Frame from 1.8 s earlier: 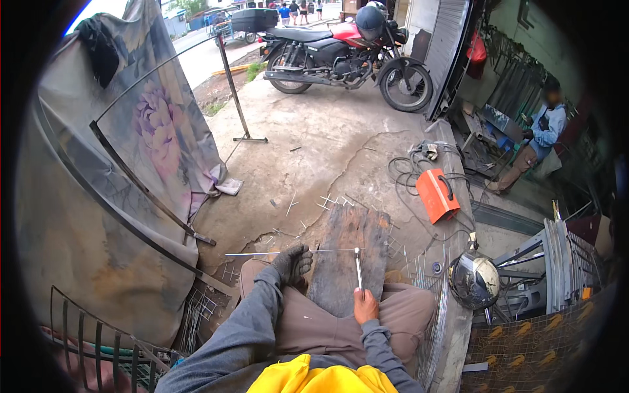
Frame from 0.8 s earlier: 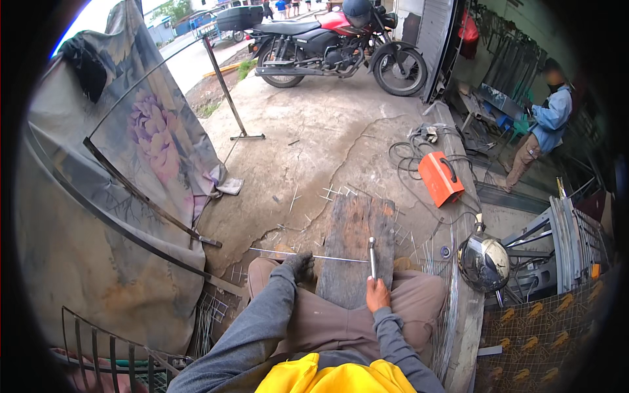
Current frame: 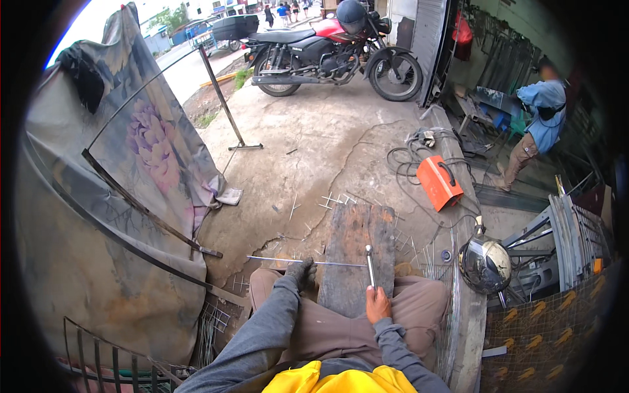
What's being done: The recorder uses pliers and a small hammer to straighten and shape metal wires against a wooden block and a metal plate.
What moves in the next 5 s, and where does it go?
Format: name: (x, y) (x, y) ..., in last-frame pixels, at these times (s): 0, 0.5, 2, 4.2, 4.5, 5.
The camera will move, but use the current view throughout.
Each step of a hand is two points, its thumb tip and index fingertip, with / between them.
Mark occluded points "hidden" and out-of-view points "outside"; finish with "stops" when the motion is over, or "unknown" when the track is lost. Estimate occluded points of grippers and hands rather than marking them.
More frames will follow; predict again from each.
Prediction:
left hand: (312, 259)/(313, 264) (310, 258)/(311, 264) (288, 245)/(290, 249) (301, 259)/(306, 262) (306, 255)/(311, 259) (310, 257)/(312, 259)

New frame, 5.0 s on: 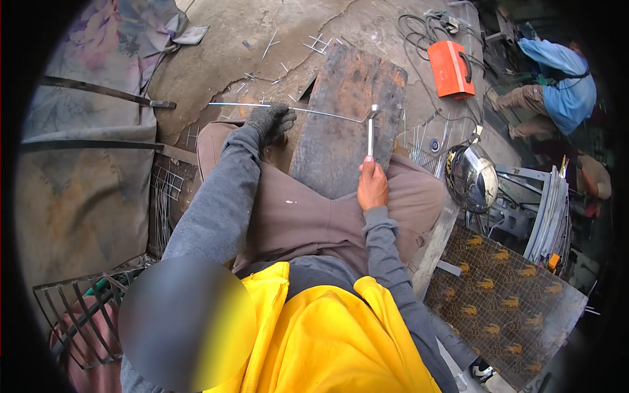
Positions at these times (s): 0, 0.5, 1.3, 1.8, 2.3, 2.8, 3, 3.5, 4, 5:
small steel hammer: (371, 138) (371, 137) (352, 133) (358, 145) (364, 150) (365, 141) (364, 142) (372, 144) (369, 142) (367, 143)
thin metal wire: (285, 108) (288, 109) (295, 108) (301, 104) (310, 110) (309, 113) (309, 112) (315, 113) (315, 112) (322, 113)
left hand: (286, 105)/(288, 108) (285, 107)/(288, 109) (285, 107)/(285, 111) (290, 102)/(291, 103) (305, 110)/(301, 114) (304, 111)/(303, 115) (302, 108)/(301, 114) (288, 100)/(287, 104) (289, 100)/(288, 105) (301, 104)/(298, 107)
right hand: (373, 157)/(367, 166) (368, 156)/(362, 167) (352, 155)/(352, 168) (356, 169)/(355, 178) (363, 171)/(357, 180) (365, 161)/(359, 173) (364, 161)/(358, 172) (367, 167)/(360, 176) (366, 162)/(359, 174) (363, 164)/(357, 175)

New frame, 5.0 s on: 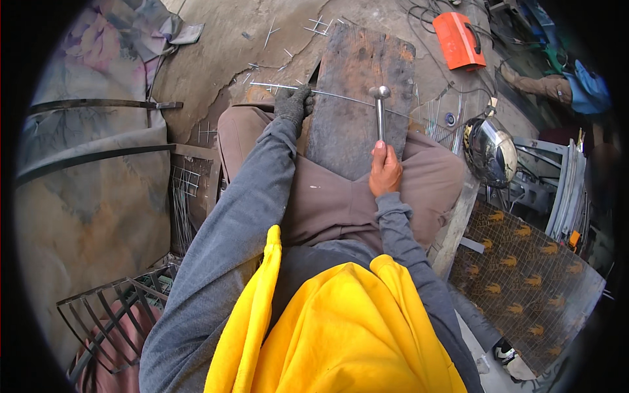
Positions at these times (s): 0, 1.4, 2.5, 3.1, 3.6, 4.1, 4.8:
small steel hammer: (380, 121) (372, 116) (370, 117) (370, 114) (361, 109) (347, 106) (376, 122)
thin metal wire: (332, 94) (345, 97) (361, 100) (373, 104) stops
right hand: (379, 143)/(374, 154) (373, 138)/(373, 151) (370, 138)/(372, 152) (369, 135)/(371, 150) (361, 129)/(364, 145) (350, 126)/(354, 144) (375, 142)/(373, 156)

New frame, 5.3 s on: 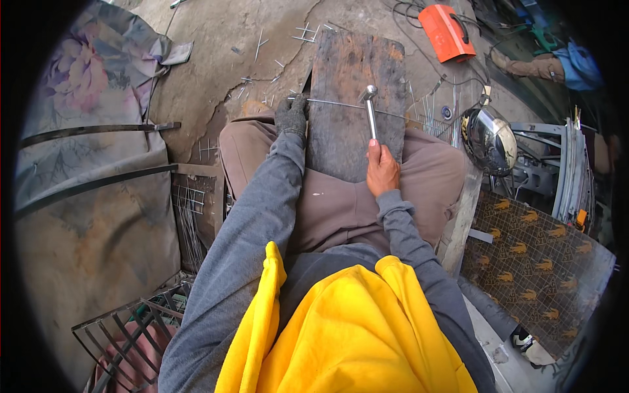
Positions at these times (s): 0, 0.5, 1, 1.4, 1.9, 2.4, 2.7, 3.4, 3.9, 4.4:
small steel hammer: (371, 120) (374, 123) (352, 116) (336, 112) (367, 121) (352, 108) (339, 114) (349, 115) (347, 116) (370, 104)
thin metal wire: (367, 108) (367, 107) (368, 109) (367, 109) (366, 109) (367, 108) (367, 109) (365, 107) (364, 106) (348, 101)
left hand: (302, 97)/(303, 97) (301, 97)/(302, 98) (302, 98)/(302, 99) (303, 98)/(303, 99) (302, 96)/(304, 97) (304, 95)/(305, 99) (304, 95)/(303, 100) (301, 93)/(302, 99) (300, 94)/(300, 98) (291, 94)/(289, 96)
right hand: (372, 142)/(372, 156) (371, 143)/(372, 157) (354, 137)/(359, 153) (342, 134)/(349, 150) (369, 142)/(370, 158) (354, 133)/(357, 149) (344, 134)/(351, 150) (351, 135)/(356, 152) (350, 136)/(355, 151) (370, 132)/(369, 146)

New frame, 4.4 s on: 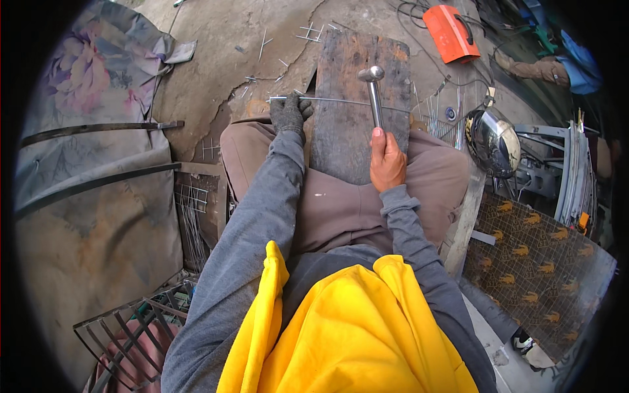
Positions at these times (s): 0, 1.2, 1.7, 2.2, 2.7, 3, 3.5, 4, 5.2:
small steel hammer: (375, 105) (352, 108) (346, 109) (344, 109) (347, 108) (343, 107) (365, 109) (345, 109) (357, 106)
thin metal wire: (353, 101) (339, 97) (337, 98) (338, 97) (339, 96) (338, 96) (331, 97) (326, 98) (320, 98)
left hand: (296, 94)/(293, 95) (279, 95)/(279, 99) (281, 94)/(280, 98) (282, 93)/(278, 98) (295, 95)/(296, 94) (296, 94)/(297, 94) (286, 96)/(286, 93) (281, 97)/(281, 94) (291, 96)/(291, 95)
right hand: (375, 133)/(374, 148) (355, 133)/(361, 148) (353, 129)/(358, 146) (349, 130)/(356, 146) (350, 130)/(356, 147) (347, 129)/(355, 146) (364, 131)/(363, 147) (350, 131)/(356, 148) (359, 130)/(363, 145)

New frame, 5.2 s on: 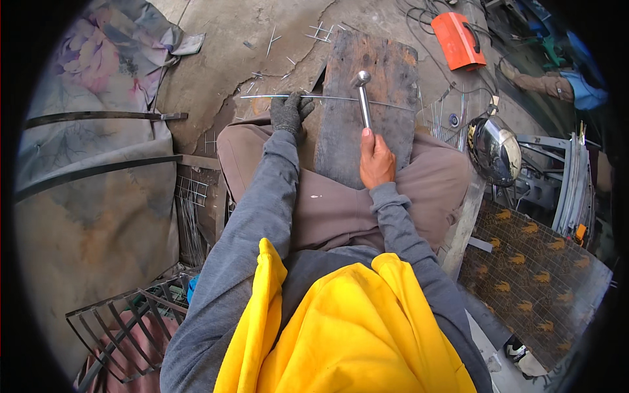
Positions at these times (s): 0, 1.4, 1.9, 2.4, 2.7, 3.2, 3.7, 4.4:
small steel hammer: (365, 107) (385, 115) (382, 113) (395, 117) (401, 116) (400, 116) (383, 114) (399, 114)
thin metal wire: (327, 97) (326, 98) (320, 96) (317, 96) (313, 97) stops
left hand: (298, 93)/(298, 93) (294, 92)/(295, 91) (286, 92)/(282, 90) (283, 94)/(279, 93) (281, 94)/(279, 92) (279, 93)/(275, 95) stops
right hand: (365, 130)/(367, 146) (381, 136)/(382, 152) (382, 138)/(381, 155) (392, 138)/(388, 154) (394, 135)/(388, 151) (395, 139)/(388, 151) (384, 135)/(384, 152) (394, 134)/(392, 150)

